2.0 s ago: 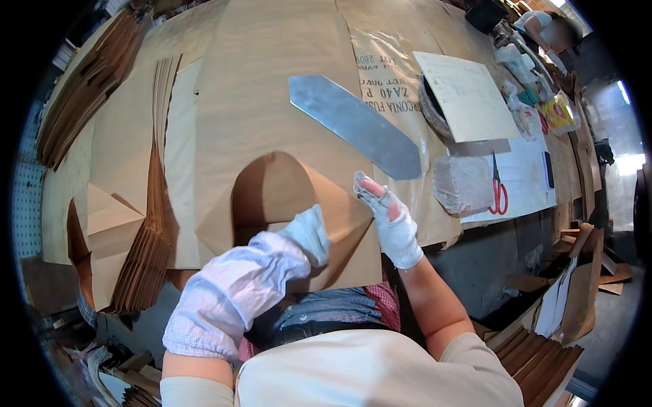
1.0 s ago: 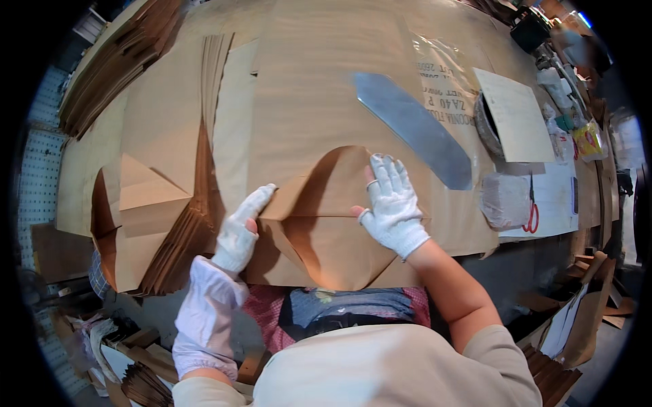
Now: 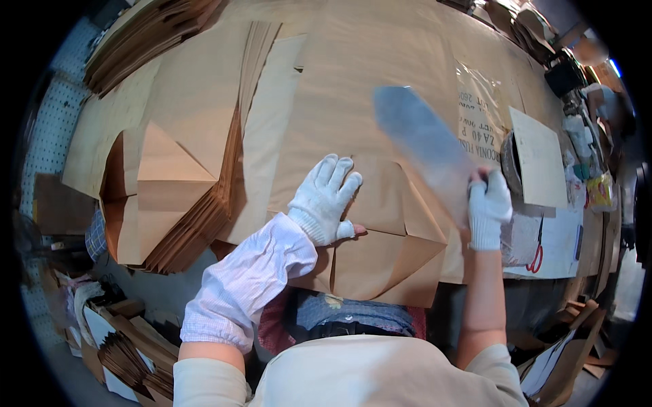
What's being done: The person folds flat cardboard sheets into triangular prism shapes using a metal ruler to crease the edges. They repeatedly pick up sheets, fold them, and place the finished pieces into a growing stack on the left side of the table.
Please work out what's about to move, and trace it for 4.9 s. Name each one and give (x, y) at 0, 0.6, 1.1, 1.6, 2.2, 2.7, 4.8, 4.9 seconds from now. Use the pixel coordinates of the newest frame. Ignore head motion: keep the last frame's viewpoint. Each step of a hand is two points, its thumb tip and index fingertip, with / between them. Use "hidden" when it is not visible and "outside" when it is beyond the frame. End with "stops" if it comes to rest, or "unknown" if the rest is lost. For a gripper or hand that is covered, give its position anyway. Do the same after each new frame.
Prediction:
pointed metal ruler plate: (432, 151) (349, 226) (359, 227) (363, 226) (369, 205) (364, 224) (434, 146) (434, 146)
brown kraft paper sheet: (367, 137) (370, 127) (371, 142) (379, 138) (378, 135) (379, 145) (191, 106) (191, 106)
brown kraft paper sheet: hidden hidden hidden hidden (358, 280) (358, 280) (372, 155) (374, 156)
left hand: (356, 230)/(356, 176) (307, 256)/(312, 227) (302, 258)/(309, 228) (307, 259)/(318, 235) (327, 214)/(315, 175) (332, 252)/(354, 211) (204, 231)/(201, 205) (240, 228)/(242, 202)
right hand: (468, 180)/(477, 174) (407, 211)/(413, 210) (385, 224)/(393, 205) (385, 244)/(388, 226) (399, 229)/(428, 202) (386, 256)/(390, 219) (432, 246)/(453, 228) (434, 246)/(454, 230)

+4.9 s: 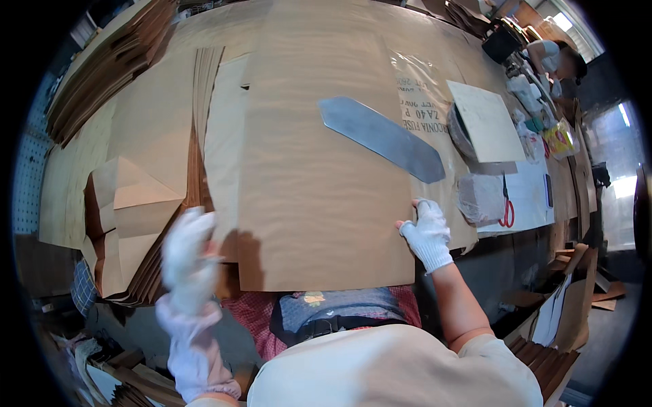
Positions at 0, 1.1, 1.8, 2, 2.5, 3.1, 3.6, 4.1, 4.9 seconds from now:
brown kraft paper sheet: (324, 153) (324, 153) (322, 151) (316, 137) (306, 127) (317, 123) (318, 126) (316, 120) (326, 142)
left hand: (213, 244)/(209, 217) (249, 198)/(239, 171) (234, 231)/(246, 214) (233, 231)/(236, 223) (246, 196)/(237, 210) (335, 223)/(340, 174) (296, 185)/(283, 145) (290, 214)/(283, 177) (291, 247)/(290, 235)
right hand: (401, 224)/(417, 205) (411, 206)/(409, 207) (401, 219)/(399, 217) (402, 210)/(405, 203) (404, 203)/(411, 187) (312, 209)/(308, 165) (381, 211)/(393, 172) (331, 223)/(329, 173) (449, 225)/(417, 192)

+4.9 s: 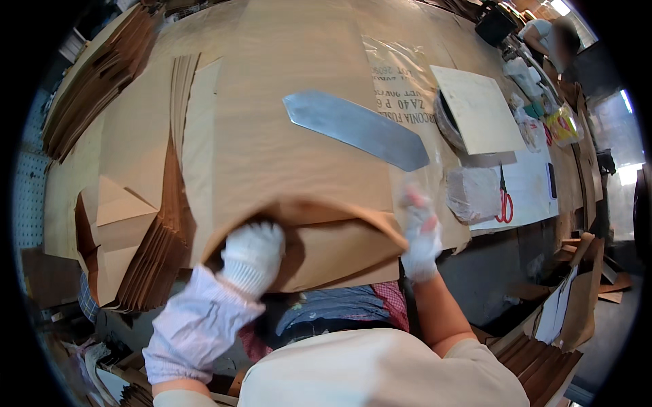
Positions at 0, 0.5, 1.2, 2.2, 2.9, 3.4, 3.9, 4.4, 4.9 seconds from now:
pointed metal ruler plate: (357, 127) (357, 127) (357, 127) (357, 127) (357, 127) (341, 121) (297, 230) (287, 226) (300, 222)
brown kraft paper sheet: (301, 142) (300, 140) (291, 140) (263, 143) (279, 144) (276, 151) (282, 133) (264, 132) (298, 138)
left hand: (271, 251)/(269, 239) (354, 232)/(364, 211) (300, 192)/(297, 168) (179, 239)/(207, 204) (261, 248)/(244, 204) (269, 255)/(248, 206) (264, 245)/(236, 209) (262, 266)/(252, 236) (255, 269)/(255, 235)
right hand: (427, 231)/(396, 192) (389, 208)/(377, 183) (354, 238)/(361, 196) (274, 247)/(260, 231) (277, 175)/(281, 158) (364, 131)/(379, 106) (348, 201)/(351, 199) (331, 196)/(335, 193) (308, 243)/(302, 201)

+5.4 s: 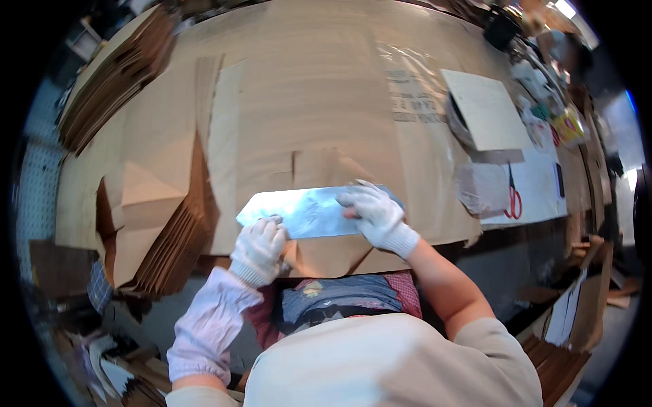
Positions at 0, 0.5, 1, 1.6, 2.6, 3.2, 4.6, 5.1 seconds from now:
pointed metal ruler plate: (318, 212) (323, 196) (320, 213) (315, 213) (394, 125) stops
brown kraft paper sheet: (316, 132) (318, 133) (318, 136) (315, 124) (153, 174) (156, 150) stops
brown kraft paper sheet: hidden (328, 260) (328, 260) (328, 260) (328, 260) (311, 148) (307, 129) (295, 121)
left hand: (281, 259)/(284, 233) (289, 224)/(269, 197) (301, 240)/(302, 202) (260, 231)/(248, 214) (121, 246)/(118, 246) (240, 231)/(239, 207) (241, 214)/(239, 216) (245, 200)/(241, 210)
right hand: (354, 221)/(344, 207) (362, 220)/(379, 188) (352, 232)/(352, 204) (367, 199)/(379, 175) (193, 213)/(190, 206) (397, 214)/(411, 195) (401, 198)/(407, 199) (403, 198)/(409, 176)

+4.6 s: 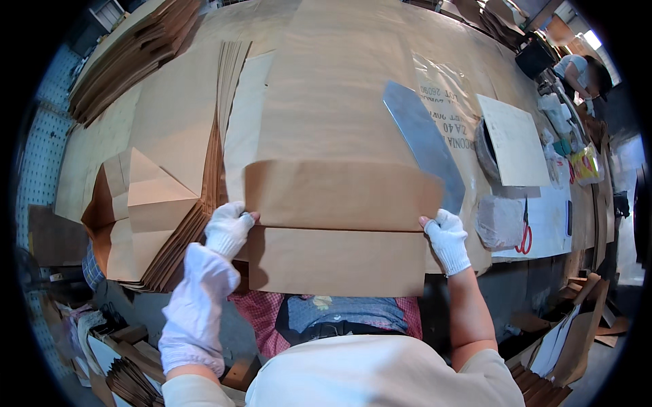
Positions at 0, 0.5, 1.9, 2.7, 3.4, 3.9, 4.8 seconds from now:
brown kraft paper sheet: (338, 137) (331, 128) (335, 132) (344, 150) (342, 149) (338, 144) (334, 146)
left hand: (254, 214)/(251, 215) (260, 200)/(254, 209) (300, 227)/(290, 180) (325, 277)/(332, 258) (347, 205)/(349, 174) (305, 205)/(320, 181) (303, 257)/(294, 206)
right hand: (421, 220)/(425, 222) (422, 220)/(432, 199) (364, 258)/(366, 211) (449, 244)/(417, 216) (378, 244)/(392, 206) (375, 244)/(390, 206) (385, 201)/(390, 172)

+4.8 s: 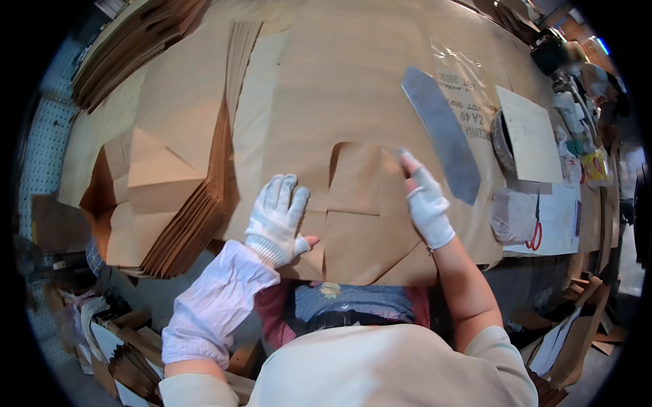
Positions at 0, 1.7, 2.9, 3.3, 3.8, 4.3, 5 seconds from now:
pointed metal ruler plate: (443, 133) (349, 221) (353, 210) (350, 213) (343, 207) (354, 189) (340, 213)
brown kraft paper sheet: (346, 127) (346, 116) (362, 121) (356, 123) (352, 127) (354, 121) (358, 116)
left hand: (311, 242)/(303, 189) (316, 226)/(298, 184) (285, 250)/(295, 217) (285, 255)/(296, 219) (299, 232)/(295, 228) (317, 202)/(304, 171) (277, 215)/(266, 191)
right hand: (399, 186)/(403, 156) (411, 202)/(414, 198) (353, 228)/(359, 188) (350, 228)/(357, 190) (390, 242)/(400, 230) (382, 203)/(405, 180) (396, 217)/(410, 189)

